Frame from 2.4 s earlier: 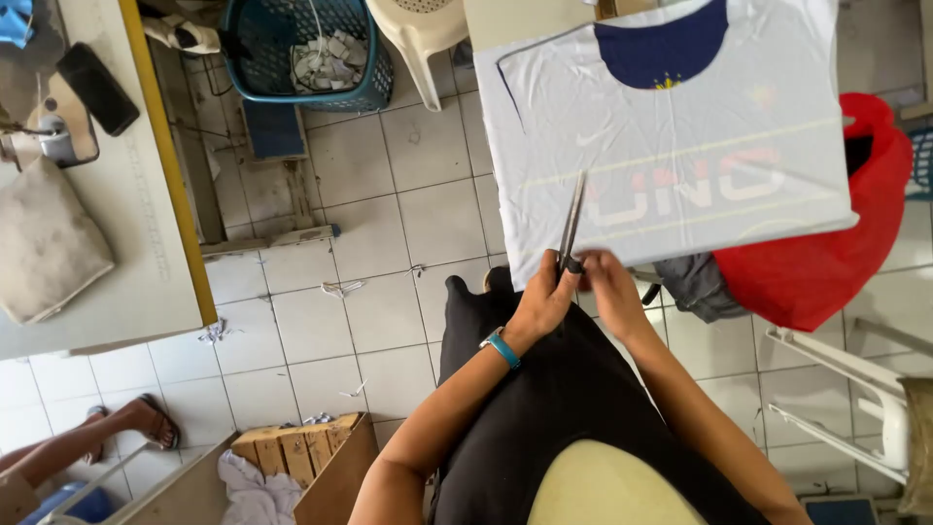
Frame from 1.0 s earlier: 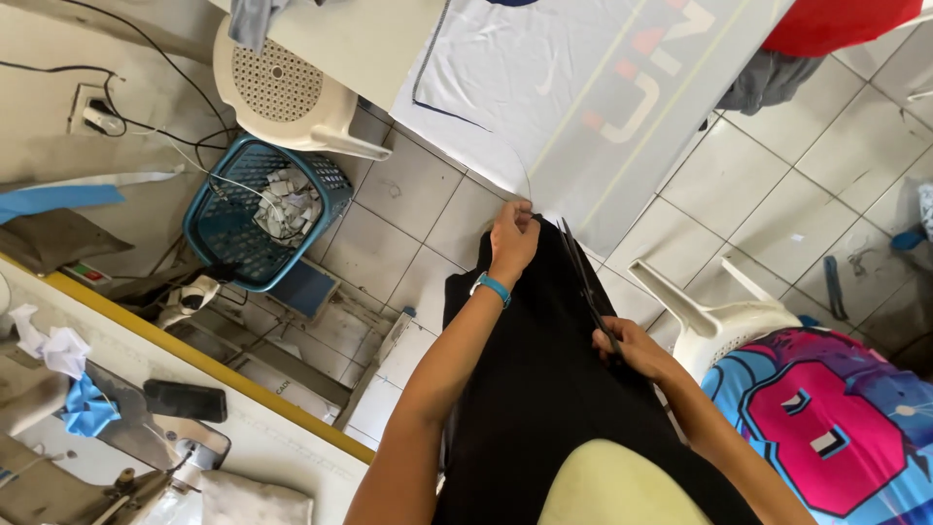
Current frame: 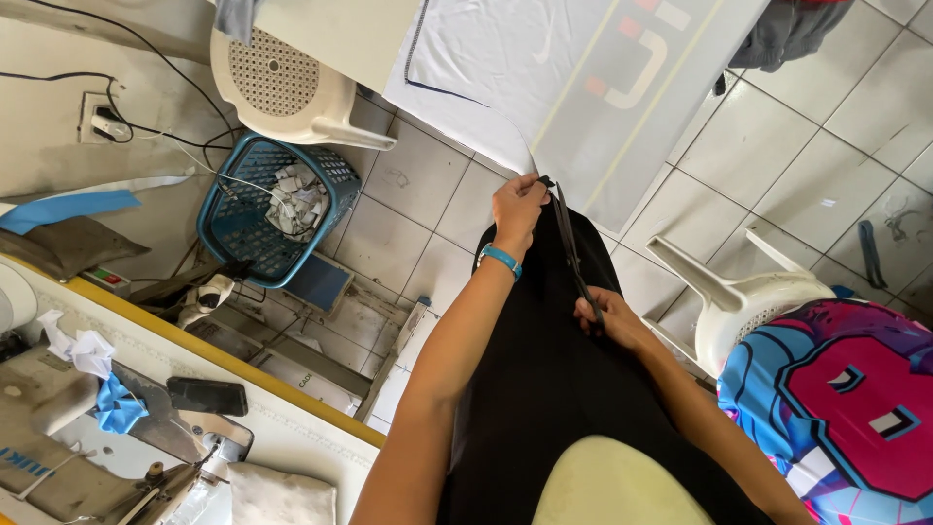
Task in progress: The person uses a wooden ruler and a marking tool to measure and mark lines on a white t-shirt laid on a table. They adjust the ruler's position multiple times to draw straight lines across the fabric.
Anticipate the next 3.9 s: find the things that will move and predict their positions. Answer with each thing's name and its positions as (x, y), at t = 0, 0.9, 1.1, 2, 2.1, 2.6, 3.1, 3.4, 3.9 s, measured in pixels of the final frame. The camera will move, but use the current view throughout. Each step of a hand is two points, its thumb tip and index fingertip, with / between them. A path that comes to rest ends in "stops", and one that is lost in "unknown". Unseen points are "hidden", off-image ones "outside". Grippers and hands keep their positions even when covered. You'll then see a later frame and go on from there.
large black tailor's scissors: (574, 262) (561, 239) (572, 243) (583, 257) (578, 252) (572, 254) (564, 244) stops
small dark fabric scrap: (545, 181) (541, 177) (541, 182) (557, 160) (554, 161) (547, 173) (536, 182) (535, 177) (546, 180)
left hand: (542, 184)/(538, 177) (538, 180)/(539, 174) (535, 184)/(540, 167) (550, 165)/(549, 163) (545, 167)/(545, 171) (541, 177)/(523, 162) (530, 186)/(522, 170) (529, 183)/(531, 160) (537, 184)/(527, 169)
right hand: (574, 298)/(575, 314) (560, 277)/(559, 294) (579, 278)/(570, 299) (593, 298)/(589, 316) (590, 294)/(585, 314) (577, 298)/(576, 313) (561, 284)/(564, 298) (579, 280)/(569, 300) (566, 285)/(567, 299)

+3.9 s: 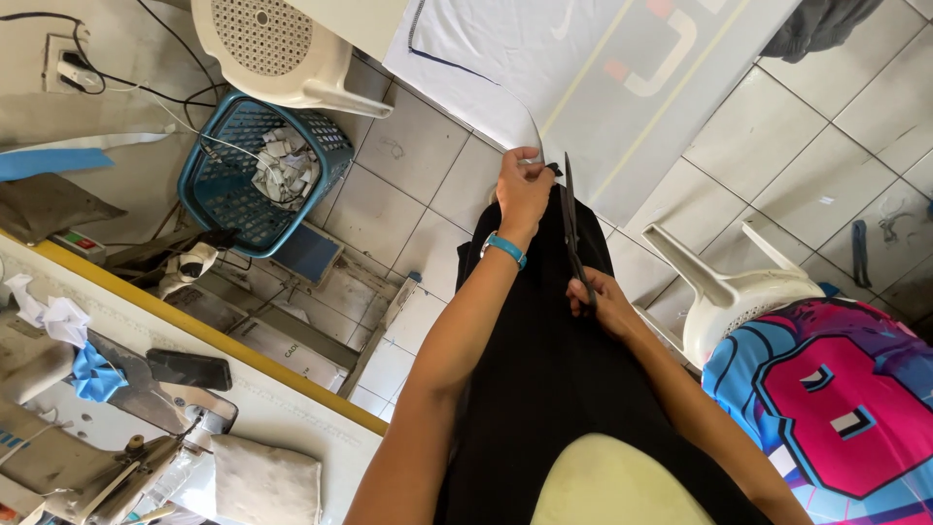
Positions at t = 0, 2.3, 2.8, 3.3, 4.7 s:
large black tailor's scissors: (573, 236) hidden hidden (581, 219) (560, 228)
wooden ruler: hidden hidden outside outside (361, 79)
small dark fabric scrap: (554, 169) hidden outside (269, 100) (301, 135)

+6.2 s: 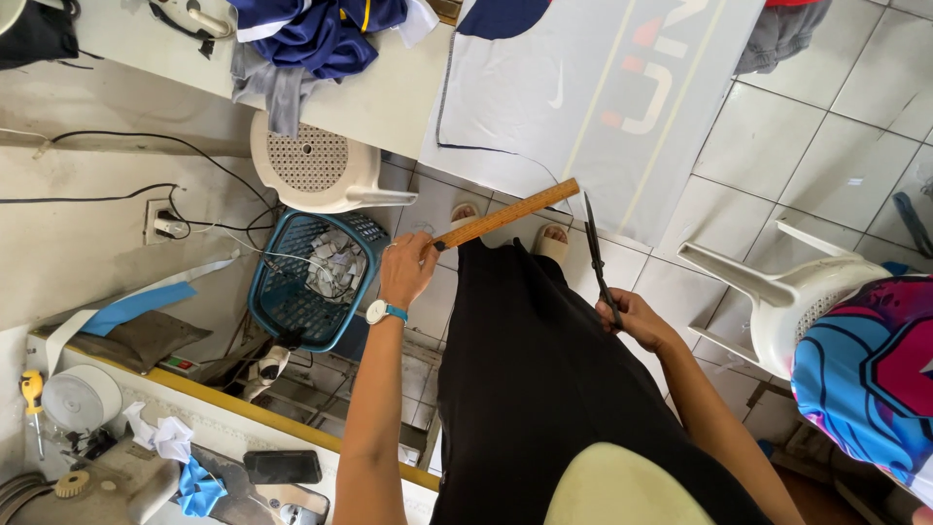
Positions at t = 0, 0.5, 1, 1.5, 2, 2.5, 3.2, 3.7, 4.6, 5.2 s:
large black tailor's scissors: (596, 261) (596, 262) (594, 263) (595, 262) (597, 263) (597, 257) (604, 265) (588, 193) (441, 68) (441, 68)
wooden ruler: (506, 214) (505, 215) (504, 215) (505, 215) (504, 216) (503, 217) (421, 160) (370, 51) outside (344, 22)
small dark fabric scrap: (439, 245) (440, 246) (439, 246) (439, 246) (439, 247) (437, 248) (395, 237) (326, 119) hidden hidden
left hand: (433, 248)/(430, 245) (434, 248)/(430, 249) (433, 247)/(430, 250) (433, 248)/(429, 250) (434, 249)/(429, 249) (431, 250)/(426, 251) (391, 241)/(395, 242) (320, 122)/(310, 123) (305, 45)/(305, 1) (314, 66)/(316, 21)
right hand: (592, 302)/(598, 313) (591, 303)/(598, 315) (589, 303)/(597, 315) (586, 303)/(597, 314) (587, 303)/(604, 315) (591, 295)/(606, 311) (602, 301)/(613, 317) (579, 244)/(616, 249) outside outside

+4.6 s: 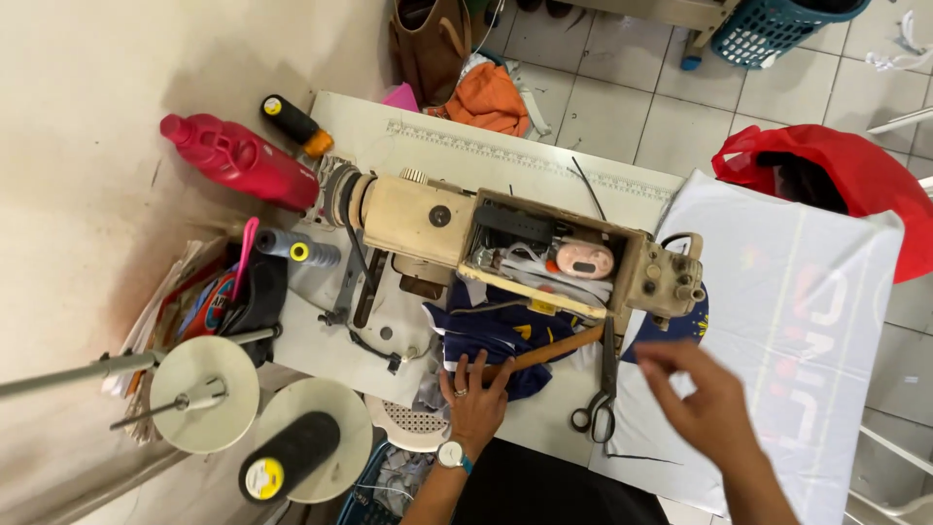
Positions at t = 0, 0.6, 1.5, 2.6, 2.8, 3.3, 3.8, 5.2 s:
wooden ruler: (542, 354) (528, 361) (565, 422) (680, 516) (676, 508) (670, 494) stops
small orange marking chalk: (551, 267) (640, 310) (808, 390) (764, 489) (750, 483) (742, 475) (738, 469) (726, 457)
left hand: (499, 387)/(510, 361) (499, 396)/(507, 364) (510, 485)/(505, 458) outside outside outside/(615, 521) outside/(613, 519) outside
right hand: (645, 370)/(636, 351) (549, 292)/(563, 277) (818, 392)/(814, 388) (769, 491)/(762, 481) (754, 484)/(749, 475) (748, 474)/(741, 469) (743, 467)/(736, 463) (732, 456)/(726, 451)

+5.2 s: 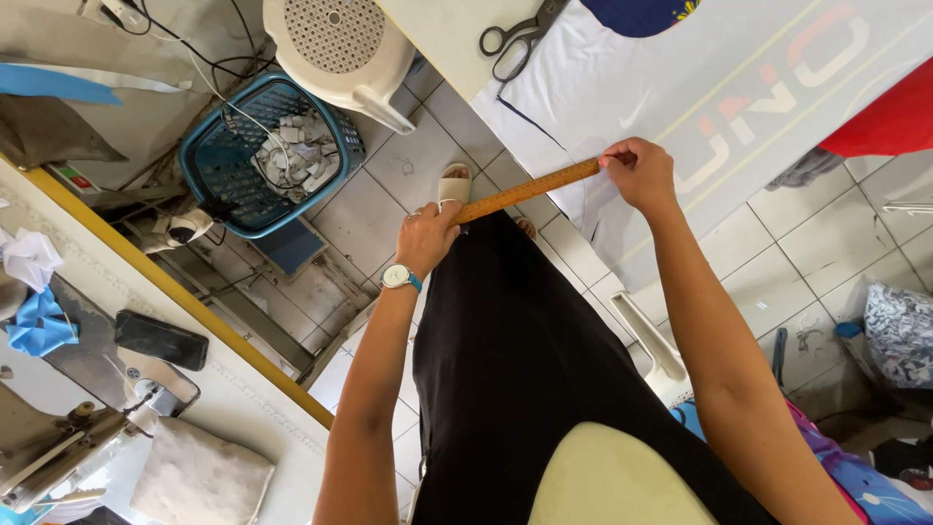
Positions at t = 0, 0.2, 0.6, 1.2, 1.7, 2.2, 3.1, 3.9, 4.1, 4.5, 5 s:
small orange marking chalk: (604, 160) (602, 160) (599, 161) (617, 152) (594, 136) (575, 127) (572, 128) (573, 124) (576, 124) (577, 127) (579, 132)
left hand: (458, 227)/(457, 205) (461, 231)/(461, 209) (461, 235)/(461, 214) (462, 236)/(461, 214) (460, 238)/(456, 216) (466, 245)/(459, 222) (475, 251)/(466, 229) stops
right hand: (610, 163)/(607, 157) (609, 162)/(604, 156) (606, 161)/(601, 156) (625, 153)/(619, 151) (601, 137)/(594, 134) (582, 126)/(576, 123) (577, 125)/(571, 122) (580, 122)/(575, 120) (584, 120)/(578, 118) (583, 125)/(578, 122) (583, 130)/(581, 129)

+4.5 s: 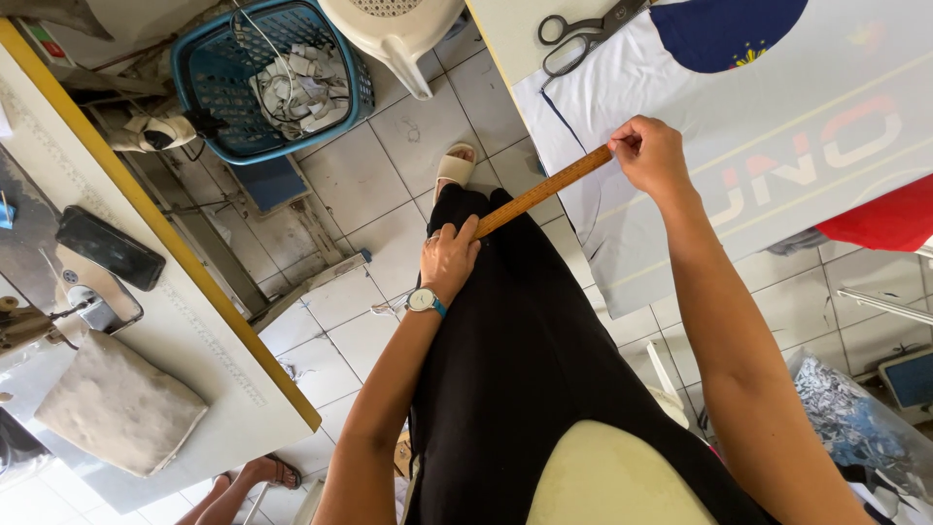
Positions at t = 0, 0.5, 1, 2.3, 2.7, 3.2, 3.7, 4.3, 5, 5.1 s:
wooden ruler: (544, 190) (542, 191) (531, 185) (535, 180) (536, 183) (538, 186) (537, 184) (537, 185) (528, 170) (528, 170)
small orange marking chalk: (612, 144) (611, 149) (645, 166) (600, 125) (598, 126) (597, 124) (598, 124) (612, 123) (629, 121) (629, 119)
right hand: (619, 144)/(614, 139) (615, 149)/(614, 146) (651, 167)/(649, 160) (603, 125)/(600, 121) (599, 124)/(596, 120) (599, 124)/(596, 120) (601, 123)/(598, 121) (598, 126)/(599, 123) (636, 121)/(629, 119) (634, 118)/(629, 115)

